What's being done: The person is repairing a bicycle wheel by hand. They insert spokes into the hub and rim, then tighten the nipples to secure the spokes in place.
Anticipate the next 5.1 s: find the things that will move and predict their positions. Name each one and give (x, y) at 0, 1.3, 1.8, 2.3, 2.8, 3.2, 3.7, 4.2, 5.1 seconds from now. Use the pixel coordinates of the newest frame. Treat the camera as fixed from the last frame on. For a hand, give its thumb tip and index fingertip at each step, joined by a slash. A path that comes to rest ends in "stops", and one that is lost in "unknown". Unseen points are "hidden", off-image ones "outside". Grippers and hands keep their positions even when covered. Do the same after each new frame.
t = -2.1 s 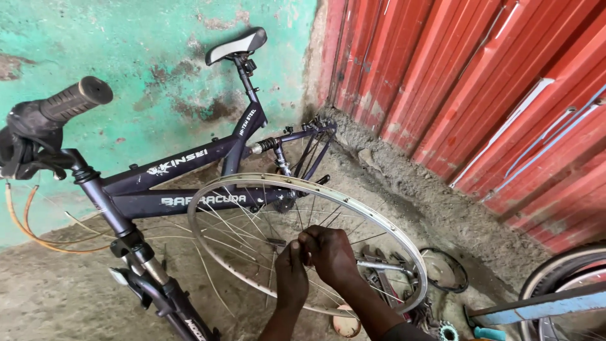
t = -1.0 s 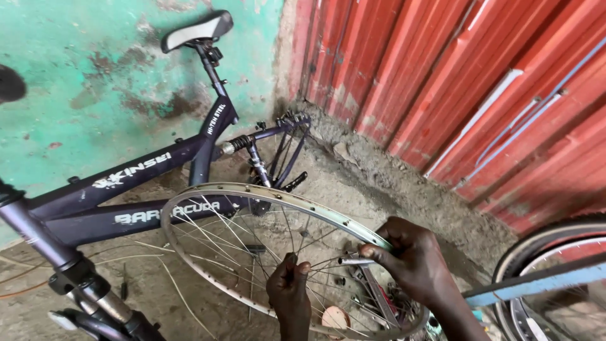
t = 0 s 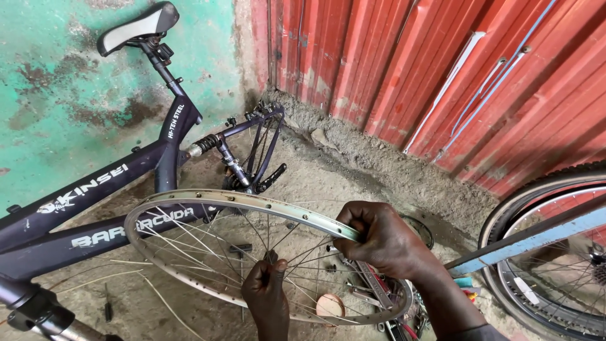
silver spoked bicycle wheel without tire: (269, 258) (272, 273) (273, 273) (270, 274) (265, 275) (266, 276) stops
left hand: (282, 263)/(274, 283) (277, 275)/(268, 291) (274, 275)/(265, 293) (270, 276)/(266, 289) (265, 280)/(260, 292) (268, 281)/(261, 293) (267, 284)/(260, 295) (264, 282)/(256, 297) (250, 270)/(267, 287)
right hand: (340, 250)/(341, 241) (319, 274)/(335, 268) (317, 269)/(336, 267) (323, 279)/(332, 270) (314, 285)/(324, 277) (311, 280)/(323, 275) (317, 285)/(319, 280) (315, 286)/(321, 280) (310, 290)/(324, 287)

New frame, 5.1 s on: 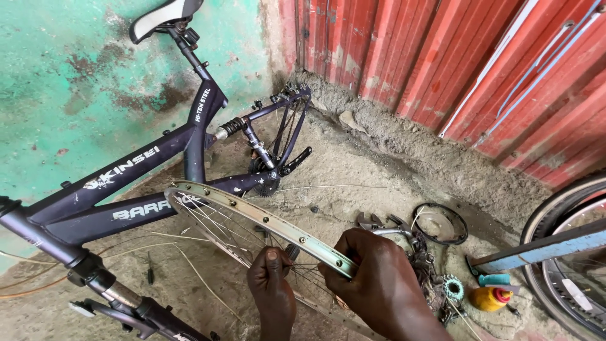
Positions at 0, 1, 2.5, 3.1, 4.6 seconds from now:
left hand: (270, 252)/(287, 270) (286, 249)/(302, 269) (304, 250)/(317, 271) stops
right hand: (329, 277)/(343, 275) (327, 201)/(319, 202) (310, 228)/(307, 232) (312, 232)/(305, 229) (303, 239)/(297, 238)

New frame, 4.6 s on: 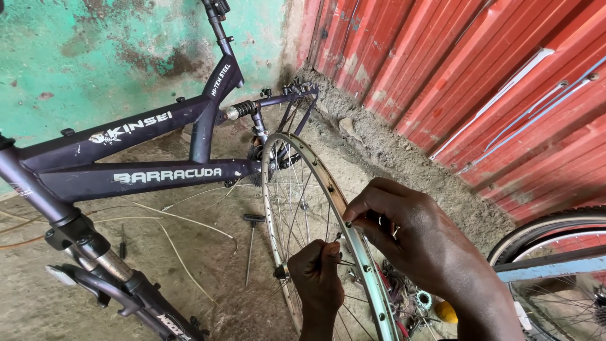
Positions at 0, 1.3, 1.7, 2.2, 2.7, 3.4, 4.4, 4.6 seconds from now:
silver spoked bicycle wheel without tire: (328, 252) (328, 254) (328, 254) (329, 255) (323, 249) (338, 256) (353, 249) (357, 252)
left hand: (337, 242)/(340, 265) (340, 244)/(341, 265) (339, 243)/(342, 267) (338, 245)/(341, 267) (318, 217)/(325, 241) (341, 216)/(340, 217) (393, 240)/(394, 251) (393, 241)/(397, 254)
right hand: (359, 227)/(354, 225) (356, 227)/(360, 228) (358, 228)/(359, 228) (352, 233)/(348, 218) (358, 262)/(371, 218) (365, 245)/(371, 227) (391, 249)/(393, 243) (395, 250)/(402, 239)

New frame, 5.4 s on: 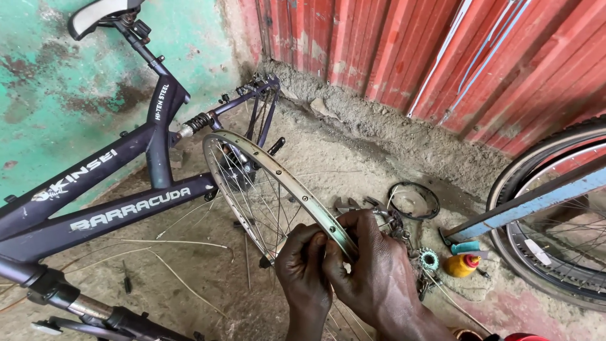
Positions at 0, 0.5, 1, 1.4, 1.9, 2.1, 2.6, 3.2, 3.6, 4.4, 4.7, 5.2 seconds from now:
silver spoked bicycle wheel without tire: (298, 244) (299, 244) (299, 244) (296, 245) (283, 247) (288, 256) (265, 249) (253, 237) (251, 230) (265, 261) (247, 259) (245, 261)
left hand: (325, 236)/(332, 233) (327, 236)/(333, 230) (327, 235)/(334, 232) (310, 232)/(321, 235) (293, 239)/(305, 246) (280, 242)/(293, 255) (249, 240)/(266, 245) (255, 239)/(245, 222) (247, 235)/(259, 240) (272, 225)/(281, 237) (271, 222)/(282, 239) (265, 225)/(279, 241)
right hand: (331, 249)/(346, 229) (333, 249)/(345, 228) (333, 250)/(345, 229) (330, 251)/(341, 230) (312, 250)/(327, 231) (322, 235)/(314, 231) (406, 193)/(408, 200) (344, 265)/(340, 265) (338, 267)/(337, 265) (287, 206)/(282, 200) (270, 223)/(268, 222) (277, 228)/(271, 226)

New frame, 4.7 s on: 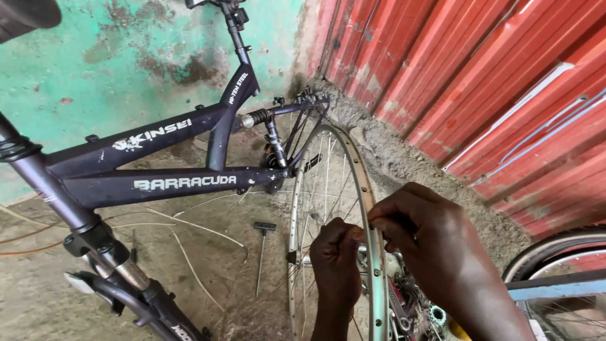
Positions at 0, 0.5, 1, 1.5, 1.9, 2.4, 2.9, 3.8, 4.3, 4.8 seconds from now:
silver spoked bicycle wheel without tire: (336, 254) (333, 256) (332, 257) (332, 258) (332, 257) (332, 257) (333, 258) (338, 264) stops
right hand: (381, 226)/(377, 224) (382, 232)/(377, 229) (380, 234)/(375, 229) (383, 241)/(379, 234) (375, 246)/(377, 232) (378, 243)/(377, 231) (383, 244)/(379, 235) (383, 240)/(382, 231) (381, 244)/(381, 233) (381, 238)/(385, 236)

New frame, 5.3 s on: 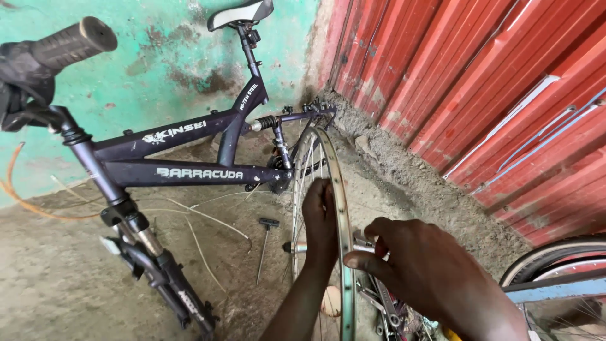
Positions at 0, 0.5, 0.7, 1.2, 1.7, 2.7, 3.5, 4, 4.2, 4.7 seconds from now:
silver spoked bicycle wheel without tire: (322, 246) (338, 222) (342, 223) (335, 218) (356, 202) (329, 235) (319, 248) (324, 258) (311, 255) (315, 257)
left hand: (331, 187)/(341, 193) (345, 135)/(357, 133) (327, 159)/(333, 139) (304, 252)/(303, 248) (279, 230)/(278, 213) (328, 290)/(322, 262) (324, 277)/(312, 257) (319, 257)/(317, 240) (322, 258)/(317, 245) (312, 238)/(321, 243)
right hand: (349, 258)/(372, 248) (412, 179)/(426, 191) (416, 175)/(431, 181) (437, 169)/(457, 183) (475, 168)/(484, 181) (428, 196)/(419, 195) (351, 233)/(356, 229) (351, 229)/(355, 229) (348, 229)/(353, 227) (340, 226)/(344, 217)

